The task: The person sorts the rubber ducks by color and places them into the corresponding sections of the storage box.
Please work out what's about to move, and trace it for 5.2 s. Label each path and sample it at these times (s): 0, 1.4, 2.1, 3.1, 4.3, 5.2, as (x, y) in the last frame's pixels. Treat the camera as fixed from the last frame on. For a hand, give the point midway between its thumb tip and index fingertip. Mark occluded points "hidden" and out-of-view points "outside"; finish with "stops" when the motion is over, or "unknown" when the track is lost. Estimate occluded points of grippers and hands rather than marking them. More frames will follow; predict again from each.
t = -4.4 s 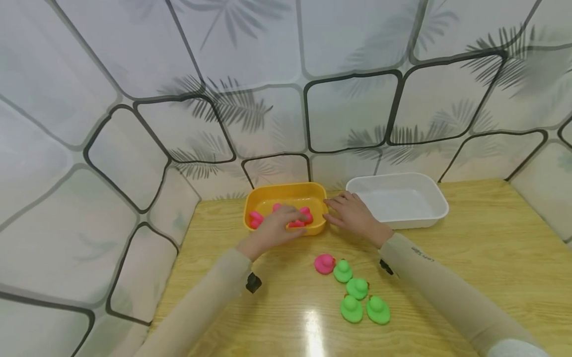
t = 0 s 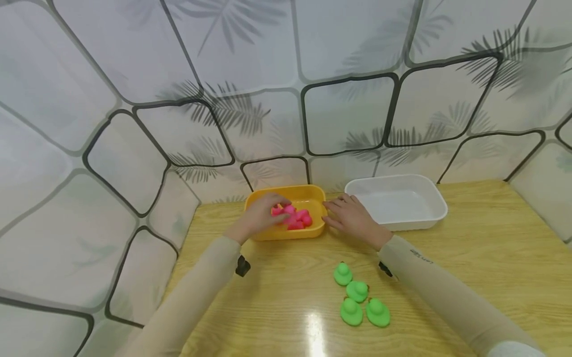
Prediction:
left hand: (290, 212) (282, 197) (288, 202) (329, 207) (352, 208) (350, 207)
right hand: (323, 211) (323, 211) (325, 211) (351, 223) (377, 250) (371, 262)

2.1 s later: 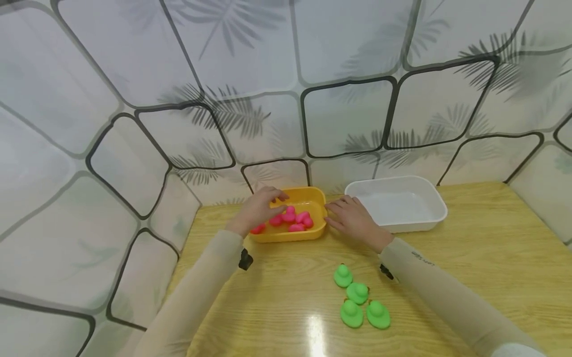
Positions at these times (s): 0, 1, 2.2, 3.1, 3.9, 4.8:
green rubber duck: (357, 293) (357, 293) (357, 293) (357, 293) (357, 291) (373, 275)
left hand: (289, 204) (329, 209) (351, 210) stops
right hand: (325, 212) (351, 225) (377, 252) (370, 263) (358, 289) (374, 273)

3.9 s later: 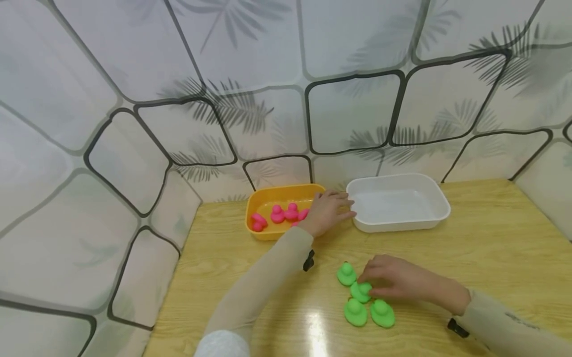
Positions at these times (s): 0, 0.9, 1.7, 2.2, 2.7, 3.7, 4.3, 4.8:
green rubber duck: (361, 291) (377, 275) (390, 235) (391, 224) (390, 213) (397, 189) (392, 183) (385, 186)
right hand: (362, 288) (379, 272) (394, 234) (393, 221) (391, 210) (392, 186) (387, 178) (381, 178)

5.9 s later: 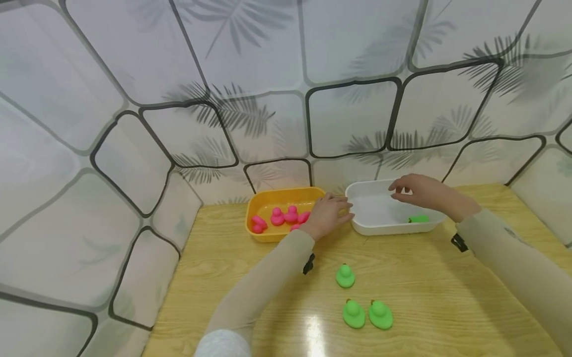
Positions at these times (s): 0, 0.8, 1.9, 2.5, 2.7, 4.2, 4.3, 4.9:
green rubber duck: (380, 314) (380, 314) (380, 314) (380, 314) (380, 314) (387, 304) (388, 301) (391, 272)
right hand: (390, 195) (388, 221) (380, 269) (377, 295) (377, 303) (385, 299) (385, 295) (392, 268)

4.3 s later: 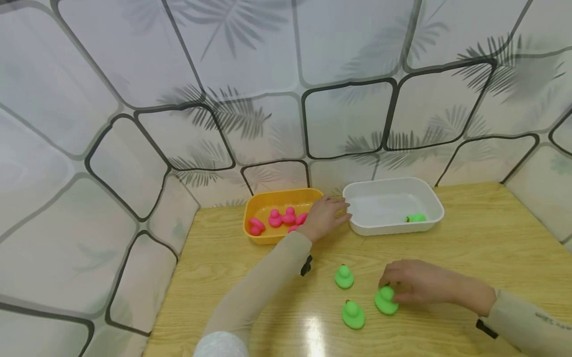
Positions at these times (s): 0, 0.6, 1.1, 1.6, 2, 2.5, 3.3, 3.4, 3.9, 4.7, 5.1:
green rubber duck: (386, 300) (389, 272) (391, 252) (393, 235) (395, 222) (395, 207) (400, 194) (399, 194) (396, 194) (394, 196) (398, 207)
right hand: (384, 295) (390, 268) (392, 247) (395, 231) (397, 218) (397, 204) (401, 191) (400, 190) (396, 191) (394, 194) (395, 196)

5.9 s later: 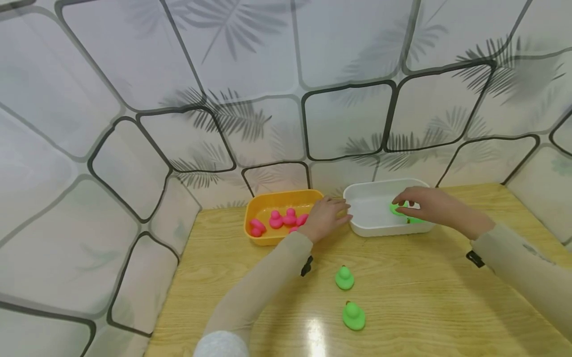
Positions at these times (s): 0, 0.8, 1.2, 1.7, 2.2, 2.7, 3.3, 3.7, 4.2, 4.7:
green rubber duck: (354, 315) (354, 315) (354, 315) (354, 315) (354, 315) (354, 315) (354, 317) (359, 314) (366, 313) (368, 310)
right hand: (395, 210) (383, 233) (377, 243) (370, 257) (363, 276) (355, 295) (352, 309) (358, 308) (367, 308) (370, 307)

